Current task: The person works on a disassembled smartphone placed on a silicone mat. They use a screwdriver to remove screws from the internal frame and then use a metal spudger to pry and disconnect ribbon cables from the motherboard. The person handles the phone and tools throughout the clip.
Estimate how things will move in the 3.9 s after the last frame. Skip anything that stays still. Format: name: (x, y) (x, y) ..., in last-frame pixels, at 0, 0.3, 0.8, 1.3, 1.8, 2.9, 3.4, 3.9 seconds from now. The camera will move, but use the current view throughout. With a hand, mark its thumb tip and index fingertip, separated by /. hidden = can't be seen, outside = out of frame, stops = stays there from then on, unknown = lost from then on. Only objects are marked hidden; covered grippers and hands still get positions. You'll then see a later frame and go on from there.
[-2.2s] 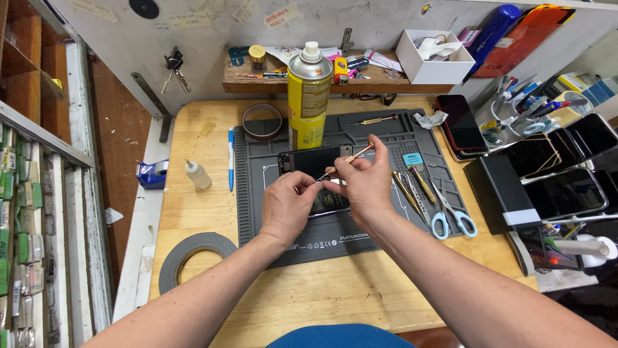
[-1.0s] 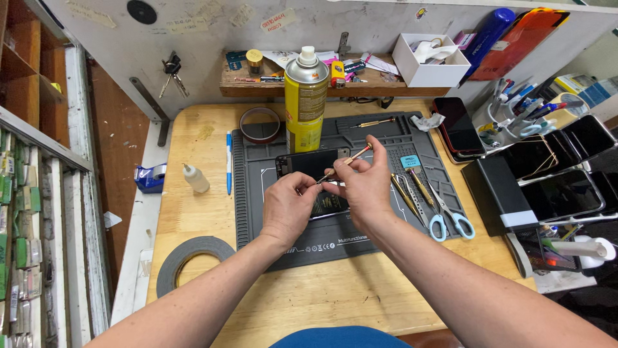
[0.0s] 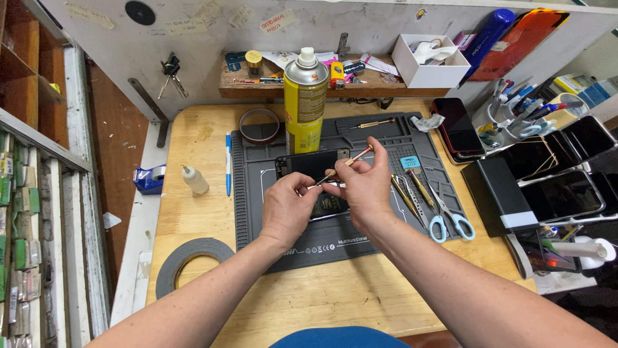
copper precision screwdriver: (348, 162) (347, 163) (347, 163) (348, 164) (348, 164) (346, 163) (337, 171) (331, 172)
left hand: (318, 187)/(311, 188) (319, 187)/(311, 191) (319, 187)/(313, 193) (320, 187)/(313, 192) (319, 188)/(314, 192) (307, 197)/(307, 190) (304, 207)/(305, 193) (305, 212)/(308, 199)
right hand: (338, 164)/(369, 140) (338, 165)/(369, 140) (337, 164)/(367, 139) (338, 165)/(367, 139) (338, 165)/(367, 139) (339, 166)/(359, 136) (329, 173)/(345, 152) (327, 175)/(334, 149)

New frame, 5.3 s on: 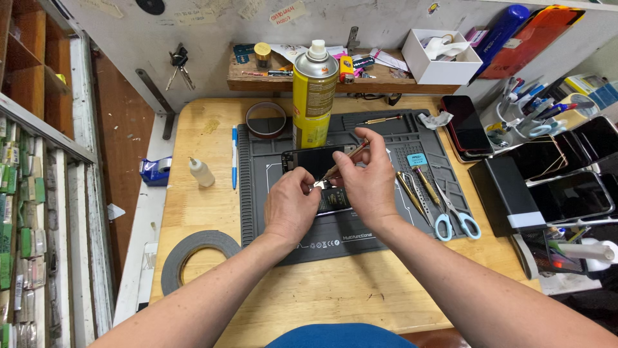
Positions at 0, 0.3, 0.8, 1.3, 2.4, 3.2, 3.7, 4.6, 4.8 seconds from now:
left hand: (318, 188)/(310, 188) (317, 188)/(311, 192) (318, 187)/(312, 192) (318, 187)/(312, 193) (303, 204)/(307, 198) (305, 207)/(310, 198) (321, 199)/(314, 188) (322, 186)/(317, 189) (322, 188)/(319, 187)
right hand: (337, 155)/(354, 131) (336, 157)/(354, 132) (336, 158)/(354, 133) (336, 158)/(353, 134) (336, 170)/(342, 149) (335, 170)/(342, 149) (350, 160)/(371, 146) (351, 159)/(350, 160) (351, 162)/(363, 153)

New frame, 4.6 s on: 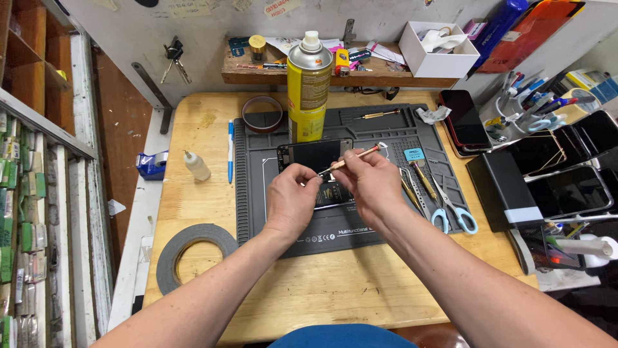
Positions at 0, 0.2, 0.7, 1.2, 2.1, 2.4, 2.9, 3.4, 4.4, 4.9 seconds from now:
copper precision screwdriver: (349, 159) (354, 155) (350, 153) (348, 154) (348, 153) (348, 151) (334, 159) (331, 160) (321, 165) (319, 161)
left hand: (319, 179)/(314, 181) (319, 181)/(316, 179) (320, 182)/(318, 182) (322, 181)/(317, 182) (323, 180)/(318, 182) (314, 186)/(308, 177) (305, 203)/(310, 188) (306, 202)/(311, 186) (299, 203)/(311, 185) (299, 203)/(309, 188)
right hand: (348, 151)/(347, 152) (349, 155)/(360, 146) (338, 157)/(379, 128) (336, 158)/(369, 127) (336, 157)/(369, 125) (339, 155)/(365, 122) (328, 165)/(342, 138) (326, 165)/(338, 137) (313, 168)/(327, 164) (316, 167)/(316, 149)

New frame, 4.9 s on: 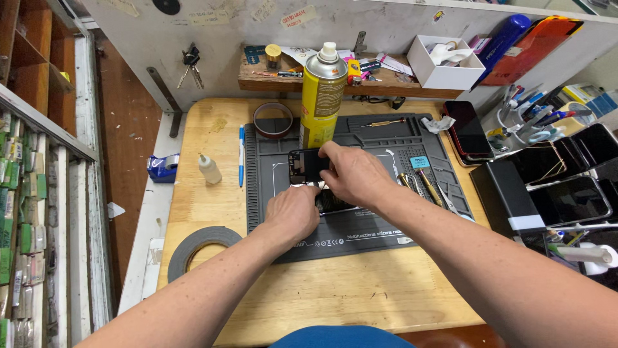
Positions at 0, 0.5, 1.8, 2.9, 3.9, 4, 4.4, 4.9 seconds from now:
copper precision screwdriver: (329, 168) (328, 167) (421, 157) (412, 157) (414, 156) (418, 154) (430, 152) (428, 148)
left hand: (308, 208)/(318, 194) (306, 209)/(314, 193) (392, 187)/(373, 169) (404, 203)/(380, 173) (405, 199)/(378, 177) (401, 189)/(379, 180) (382, 176)/(375, 177) (385, 165)/(376, 157)
right hand: (326, 174)/(326, 157) (324, 176)/(324, 153) (419, 154)/(430, 144) (411, 155)/(417, 143) (413, 153)/(421, 141) (416, 150)/(424, 141) (428, 146)/(436, 139) (435, 142)/(442, 133)

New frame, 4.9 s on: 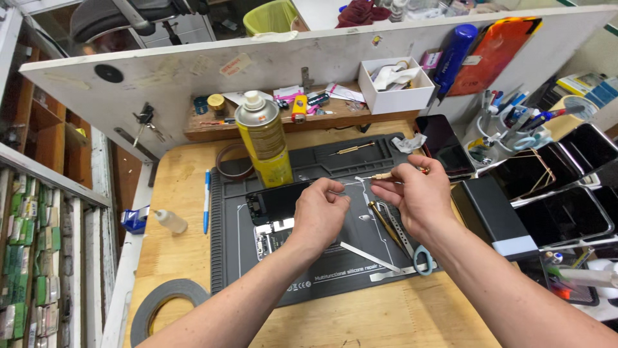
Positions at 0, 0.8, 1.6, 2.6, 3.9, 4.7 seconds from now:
copper precision screwdriver: (392, 175) (307, 184) (306, 187) (304, 187) (302, 192) (278, 213)
left hand: (346, 198)/(339, 189) (277, 213)/(273, 206) (277, 212)/(273, 215) (278, 214)/(274, 217) (278, 221)/(272, 217) (261, 266)/(242, 222)
right hand: (396, 169)/(407, 157) (300, 177)/(335, 155) (298, 179)/(330, 156) (297, 181)/(325, 153) (298, 186)/(324, 154) (273, 215)/(277, 208)

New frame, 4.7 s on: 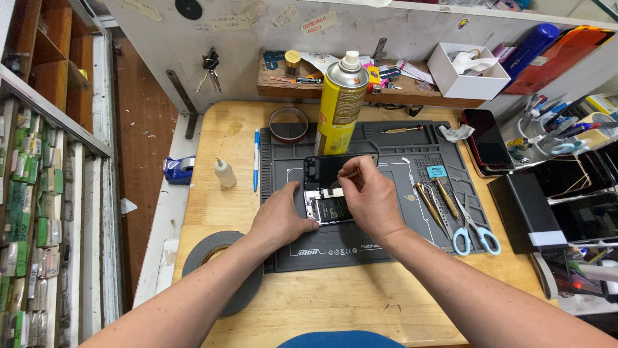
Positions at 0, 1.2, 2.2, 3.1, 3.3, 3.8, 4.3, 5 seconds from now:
copper precision screwdriver: (347, 177) (337, 178) hidden (428, 171) (430, 172) (414, 163) (386, 168) (377, 170)
left hand: (316, 228)/(294, 183) (316, 232)/(300, 190) (315, 233)/(298, 189) (358, 210)/(353, 210) (368, 208)/(364, 209) (379, 191)/(369, 182) (355, 189)/(347, 192) (348, 190)/(340, 193)
right hand: (341, 178)/(346, 172) (324, 181)/(330, 163) (325, 176)/(325, 159) (434, 168)/(445, 148) (432, 170)/(441, 149) (415, 159)/(424, 137) (389, 165)/(395, 138) (381, 166)/(387, 139)

